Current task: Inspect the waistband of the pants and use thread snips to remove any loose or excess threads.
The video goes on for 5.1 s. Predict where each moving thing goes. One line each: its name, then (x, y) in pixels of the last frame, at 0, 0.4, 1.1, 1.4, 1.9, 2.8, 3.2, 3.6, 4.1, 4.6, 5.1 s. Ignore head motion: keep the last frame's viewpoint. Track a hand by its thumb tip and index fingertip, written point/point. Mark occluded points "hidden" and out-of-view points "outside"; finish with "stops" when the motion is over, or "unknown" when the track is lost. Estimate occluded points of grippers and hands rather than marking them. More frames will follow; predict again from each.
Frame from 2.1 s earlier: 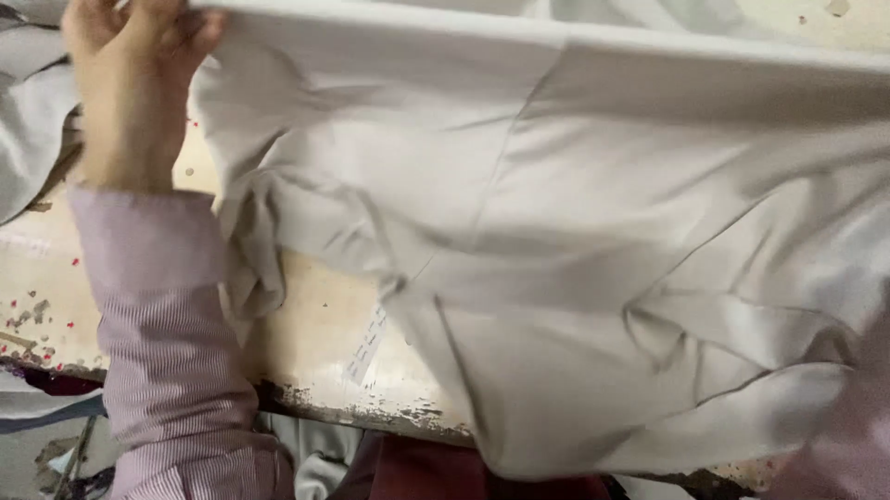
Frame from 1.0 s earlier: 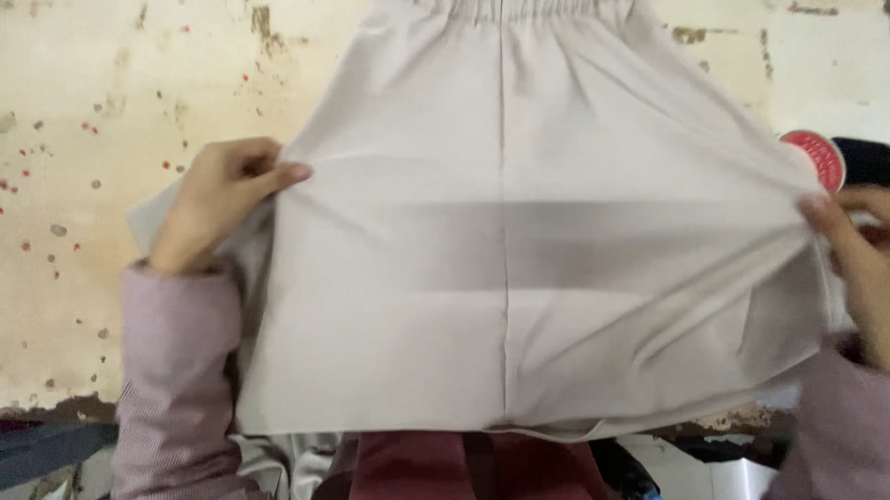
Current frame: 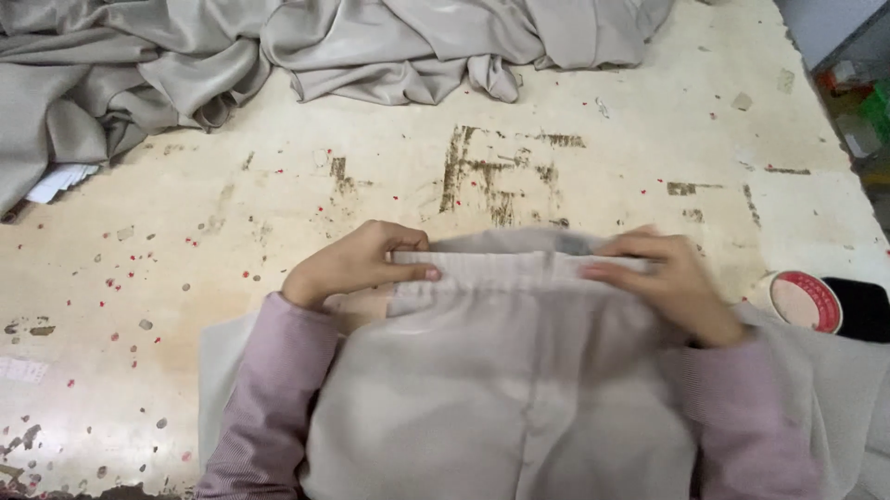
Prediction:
light grey elastic-waist pants: (508, 375) (528, 368) (526, 368) (527, 360) (574, 398) (508, 406) (499, 406) (496, 409) (504, 406) (504, 403) (496, 403)
green thread snips: hidden hidden hidden hidden (845, 345) (702, 324) (569, 357) (539, 375) (571, 357) (572, 367) (546, 365)
left hand: (434, 272)/(422, 268) (411, 279)/(417, 290) (302, 182)/(301, 200) (383, 208)/(370, 218) (493, 315)/(494, 322) (518, 375)/(517, 371) (518, 377)/(515, 376) (507, 378)/(514, 374) (515, 378)/(518, 379) (507, 375)/(511, 377) (497, 367)/(505, 373)
right hand: (585, 270)/(592, 266) (701, 256)/(713, 256) (694, 366)/(694, 317) (782, 248)/(808, 198) (702, 414)/(669, 389) (722, 335)/(700, 320) (530, 361)/(529, 355) (554, 381)/(530, 372) (545, 363)/(546, 371) (552, 371)/(551, 381) (537, 390)/(552, 366)

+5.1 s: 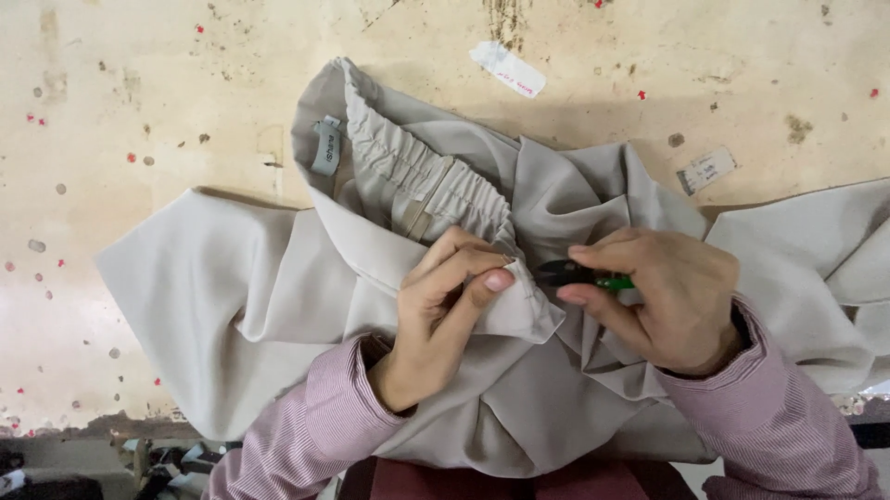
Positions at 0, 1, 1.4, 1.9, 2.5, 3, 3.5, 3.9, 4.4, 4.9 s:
light grey elastic-waist pants: (501, 319) (510, 318) (515, 319) (519, 327) (519, 325) (548, 347) (499, 411) (462, 423) outside (642, 440)
green thread snips: (584, 276) (570, 278) (635, 286) (589, 305) (578, 289) (778, 129) outside stops
left hand: (498, 273)/(511, 275) (509, 276)/(521, 280) (526, 286)/(532, 272) (525, 292)/(535, 281) (516, 293)/(517, 283) (542, 309)/(542, 295) (434, 379)/(457, 360) (34, 295)/(95, 302) (234, 294)/(285, 266) unknown
right hand: (562, 292)/(585, 253) (558, 289)/(581, 256) (560, 287)/(572, 249) (588, 287)/(567, 281) (562, 299)/(573, 259) (721, 123)/(758, 101) (405, 222)/(373, 211) (655, 268)/(631, 214) outside outside

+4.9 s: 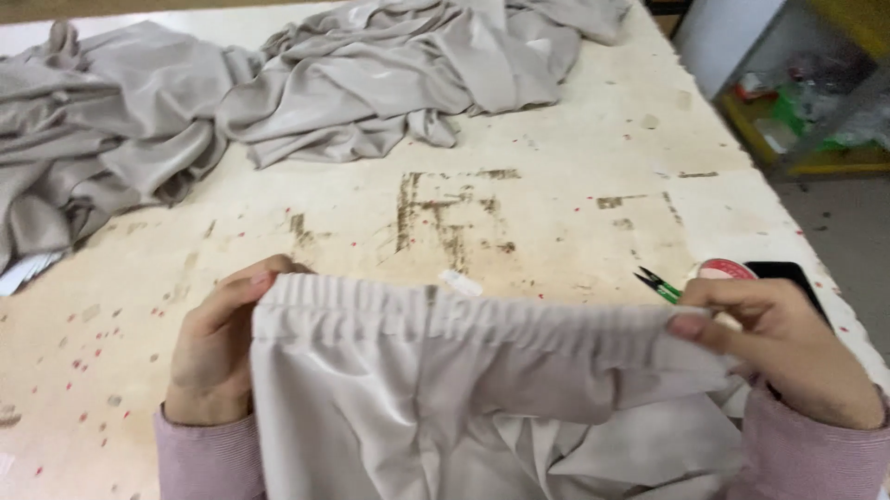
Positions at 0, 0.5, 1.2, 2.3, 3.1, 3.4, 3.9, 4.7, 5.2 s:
light grey elastic-waist pants: (480, 389) (485, 394) (505, 404) (466, 400) (475, 390) (477, 391) (465, 375) (468, 378) (461, 377)
green thread snips: (662, 287) (662, 287) (656, 274) (540, 366) (525, 424) (567, 379) (528, 409) (559, 392) (520, 412)
left hand: (270, 278)/(281, 298) (273, 302)/(254, 328) (458, 353)/(461, 342) (473, 395)/(470, 385) (498, 403)/(495, 385) (485, 400)/(485, 389) (474, 401)/(471, 387) (478, 390)/(475, 379) (494, 392)/(490, 373)
right hand: (668, 321)/(684, 347) (668, 279)/(687, 312) (658, 285)/(663, 285) (503, 380)/(497, 382) (516, 377)/(511, 382) (527, 365)/(520, 373) (514, 412)/(529, 383) (505, 371)/(508, 361) (505, 364)/(502, 368)

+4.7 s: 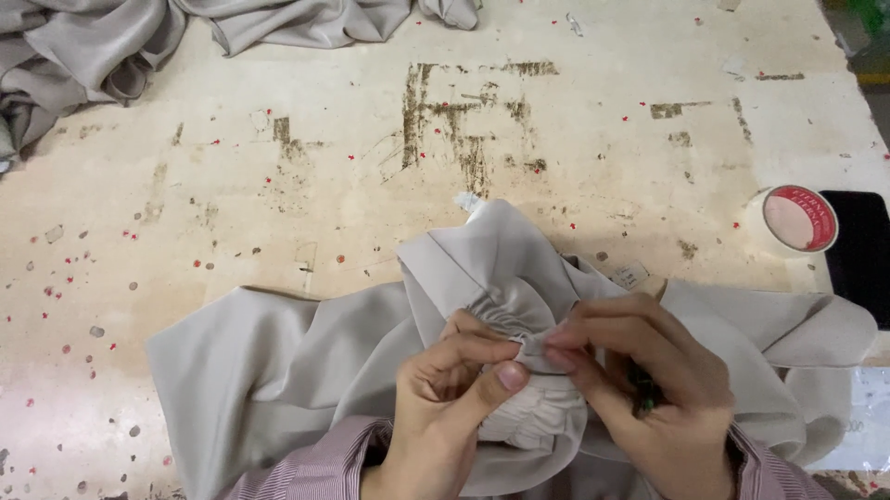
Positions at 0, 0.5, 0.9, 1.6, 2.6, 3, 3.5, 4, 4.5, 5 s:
light grey elastic-waist pants: (508, 354) (497, 352) (517, 357) (518, 367) (519, 375) (520, 376) (519, 373) (518, 373) (517, 379) (522, 386)
green thread snips: (641, 389) (584, 413) (685, 327) (576, 358) (570, 363) (574, 362) (568, 357) (565, 358) (609, 372) (613, 365)
left hand: (520, 370)/(516, 357) (540, 372)/(536, 348) (502, 345)/(507, 333) (506, 356)/(507, 343) (513, 361)/(513, 348) (513, 361)/(513, 347) (510, 357)/(506, 343) (506, 356)/(504, 343) (516, 364)/(516, 350) (534, 363)/(539, 353)
right hand: (556, 347)/(564, 337) (560, 342)/(554, 346) (630, 304)/(598, 312) (559, 359)/(578, 340) (558, 363)/(576, 345) (560, 361)/(579, 343) (552, 358)/(574, 339) (552, 359)/(576, 338) (557, 372)/(579, 334) (571, 341)/(571, 344)

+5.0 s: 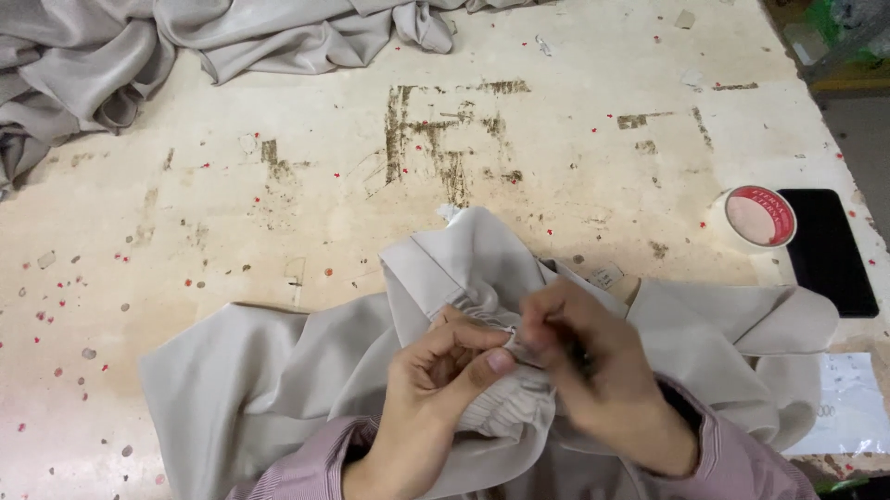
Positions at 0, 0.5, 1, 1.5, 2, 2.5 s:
light grey elastic-waist pants: (494, 375) (490, 393) (478, 453) (469, 423) (483, 306) (481, 221)
green thread snips: (574, 350) (673, 233) stops
left hand: (503, 352)/(508, 344) (515, 351)/(520, 343) (348, 423)/(371, 385) (350, 459)/(324, 335) (309, 242)/(306, 208) (380, 412)/(358, 377)
right hand: (539, 332)/(537, 334) (593, 215)/(593, 195) (591, 367)/(612, 355) (569, 427)/(575, 312) (659, 222)/(671, 237) (588, 374)/(601, 353)

